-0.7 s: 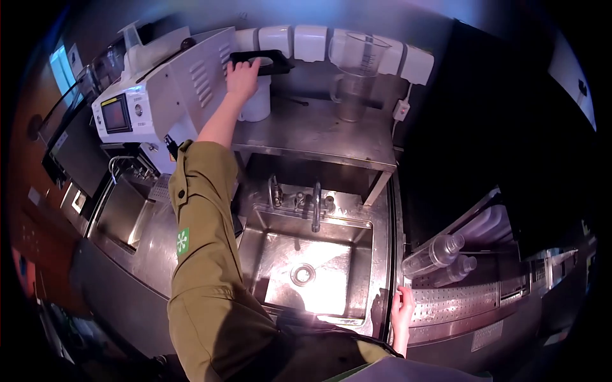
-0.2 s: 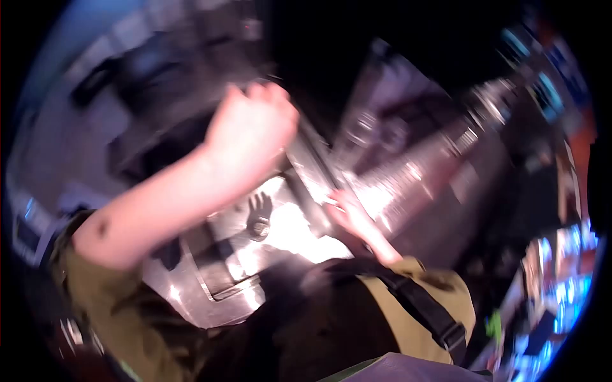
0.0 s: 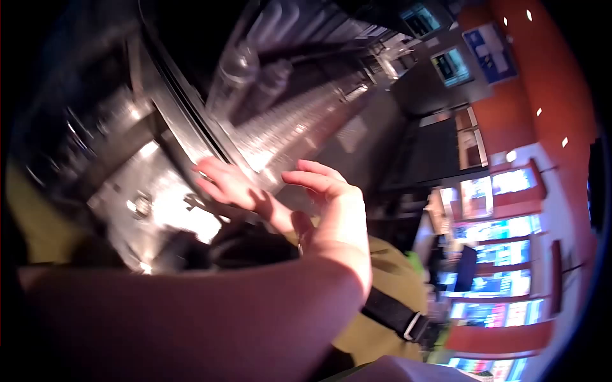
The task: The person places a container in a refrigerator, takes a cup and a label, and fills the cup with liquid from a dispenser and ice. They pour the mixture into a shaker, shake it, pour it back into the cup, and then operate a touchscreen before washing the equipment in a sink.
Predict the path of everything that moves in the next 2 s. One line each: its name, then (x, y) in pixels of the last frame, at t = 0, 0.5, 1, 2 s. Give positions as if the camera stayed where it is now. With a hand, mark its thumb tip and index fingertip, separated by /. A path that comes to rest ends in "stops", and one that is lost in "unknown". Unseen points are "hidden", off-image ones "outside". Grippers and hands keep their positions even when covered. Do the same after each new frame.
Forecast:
left hand: (284, 219)/(304, 180) (238, 265)/(243, 234) (263, 205)/(268, 181) (188, 272)/(174, 257)
right hand: (209, 195)/(204, 183) (239, 224)/(233, 211) (260, 218)/(259, 209) (333, 219)/(332, 211)

